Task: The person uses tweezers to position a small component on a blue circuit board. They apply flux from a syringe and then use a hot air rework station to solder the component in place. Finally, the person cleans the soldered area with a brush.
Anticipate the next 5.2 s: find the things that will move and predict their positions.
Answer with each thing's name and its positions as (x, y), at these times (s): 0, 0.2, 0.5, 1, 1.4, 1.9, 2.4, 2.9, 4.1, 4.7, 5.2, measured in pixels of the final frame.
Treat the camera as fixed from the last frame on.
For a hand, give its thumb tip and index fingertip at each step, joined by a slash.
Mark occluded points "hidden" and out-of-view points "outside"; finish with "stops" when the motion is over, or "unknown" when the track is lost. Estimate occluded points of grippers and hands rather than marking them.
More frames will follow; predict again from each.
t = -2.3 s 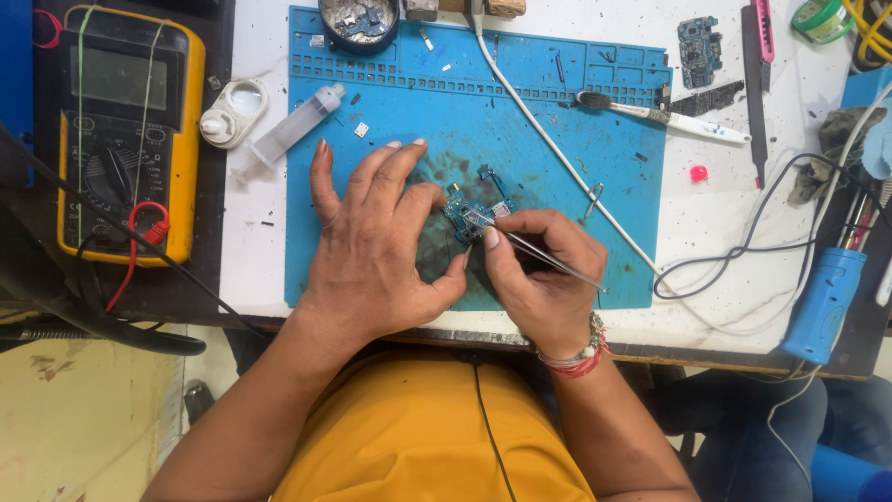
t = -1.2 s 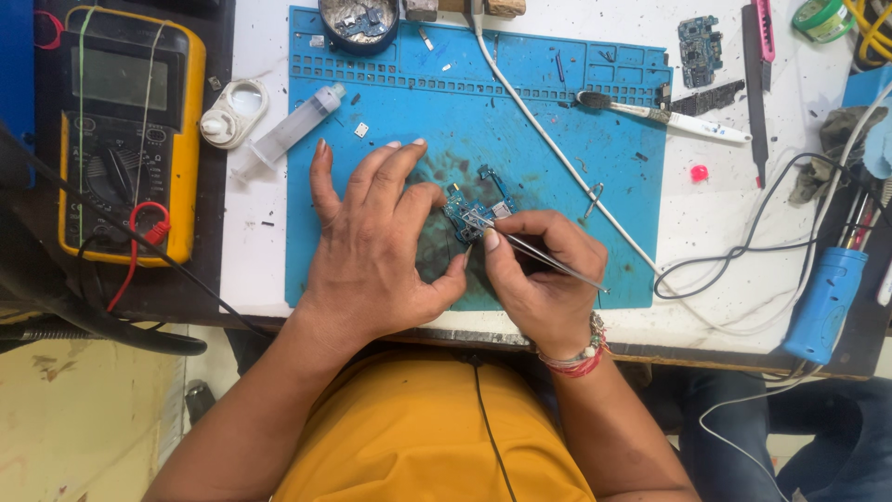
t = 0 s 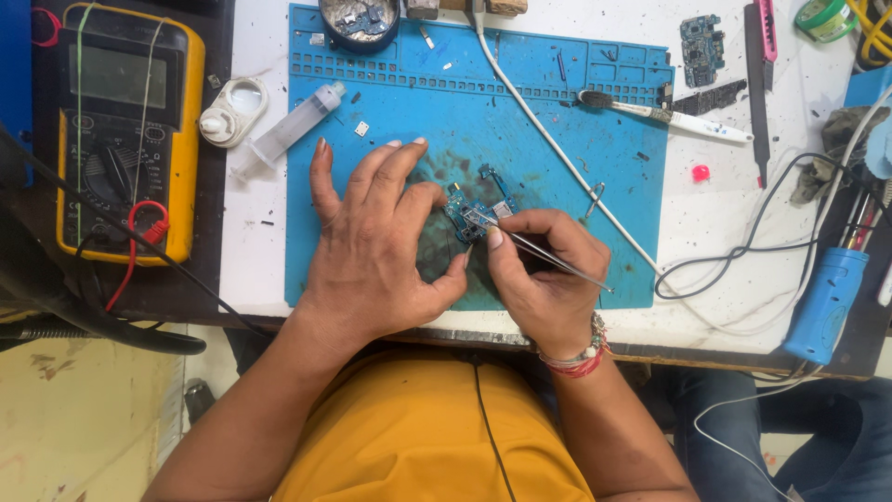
metal tweezers: (541, 251) (540, 251) (540, 253) (538, 254) (540, 255) (566, 259) (624, 243) (593, 194) (580, 193) (579, 215) (530, 251)
left hand: (461, 262)/(436, 203) (461, 262)/(436, 203) (461, 263)/(436, 202) (462, 263)/(435, 201) (462, 262)/(436, 202) (460, 262)/(434, 202) (460, 262)/(434, 205) (459, 250)/(423, 198) (465, 252)/(423, 198) (462, 254)/(421, 198) (445, 242)/(419, 199)
right hand: (496, 229)/(508, 222) (497, 229)/(509, 222) (495, 229)/(507, 222) (493, 231)/(504, 223) (494, 232)/(505, 225) (524, 229)/(536, 222) (584, 202)/(594, 196) (554, 177)/(567, 152) (544, 177)/(554, 159) (541, 194)/(551, 178) (492, 234)/(498, 218)

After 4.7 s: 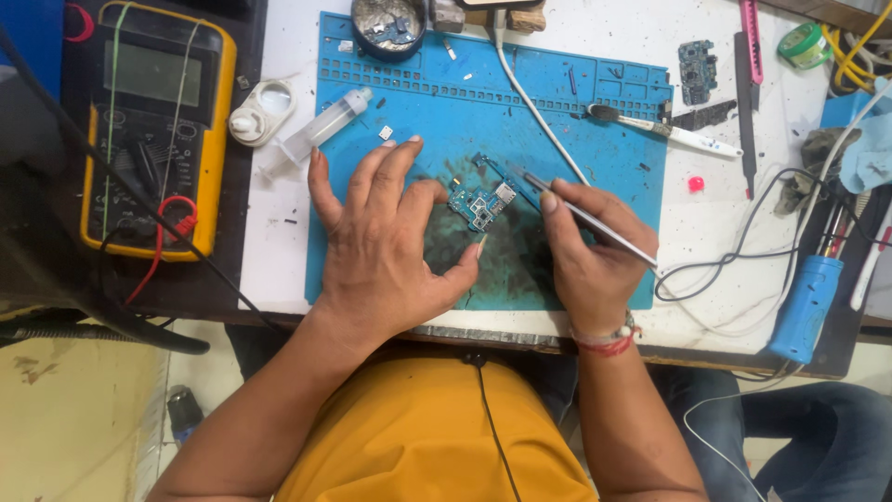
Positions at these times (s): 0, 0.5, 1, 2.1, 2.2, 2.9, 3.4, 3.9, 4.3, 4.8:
metal tweezers: (585, 218) (540, 251) (532, 253) (530, 254) (531, 254) (530, 253) (533, 253) (557, 240) (561, 240) (564, 243)
left hand: (474, 252)/(437, 198) (459, 240)/(435, 199) (460, 242)/(437, 199) unknown
right hand: (550, 197)/(559, 183) (503, 233)/(511, 219) (498, 236)/(507, 222) (498, 237)/(506, 223) (497, 237)/(504, 223) (496, 237)/(504, 223) (499, 236)/(509, 222) (531, 225)/(541, 206) stops

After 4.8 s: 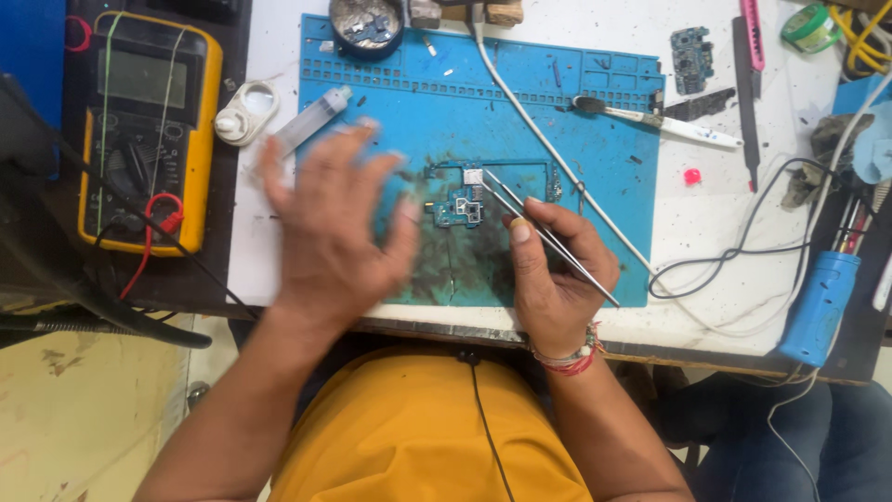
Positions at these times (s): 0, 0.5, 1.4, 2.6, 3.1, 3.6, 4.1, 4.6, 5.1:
metal tweezers: (551, 238) (538, 241) (546, 245) (544, 257) (540, 263) (536, 269) stops
small white magnifier loupe: (247, 113) (238, 105) (316, 133) (420, 239) (434, 240) stops
left hand: (400, 201)/(385, 155) (258, 117)/(228, 89) (335, 141)/(328, 139) (430, 262)/(412, 221) (441, 262)/(430, 221) stops
right hand: (521, 224)/(532, 203) (508, 225)/(517, 205) (513, 235)/(517, 206) (509, 238)/(515, 219) (499, 241)/(504, 229) (487, 251)/(502, 243) stops

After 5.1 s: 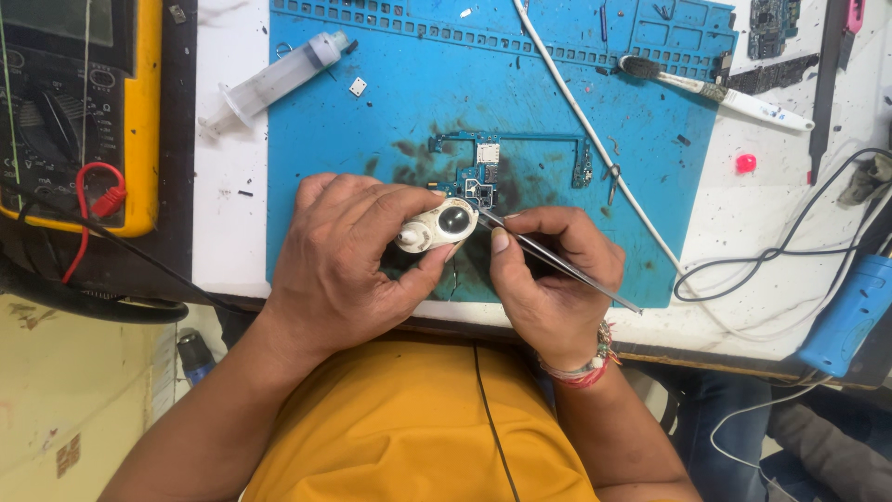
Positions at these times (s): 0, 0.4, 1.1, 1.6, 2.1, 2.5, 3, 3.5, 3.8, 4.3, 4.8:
metal tweezers: (559, 259) (558, 260) (559, 260) (559, 260) (559, 260) (558, 259) (557, 257) (558, 257) (560, 253) (568, 238) (537, 232)
small white magnifier loupe: (438, 226) (438, 226) (438, 225) (437, 225) (438, 224) (437, 224) (436, 223) (437, 222) (436, 220) (321, 130) (321, 130)
left hand: (449, 247)/(435, 201) (449, 247)/(435, 202) (449, 246)/(435, 203) (449, 245)/(435, 202) (449, 245)/(435, 202) (449, 245)/(435, 200) (449, 244)/(435, 201) (448, 243)/(433, 199) (445, 240)/(430, 196) (354, 182)/(299, 112) outside
right hand: (500, 231)/(516, 222) (499, 231)/(516, 222) (500, 230)/(515, 223) (499, 230)/(515, 224) (500, 230)/(516, 223) (499, 230)/(516, 222) (499, 229)/(515, 222) (500, 225)/(515, 219) (506, 222)/(521, 215) (521, 208)/(539, 174) (481, 217)/(512, 184)

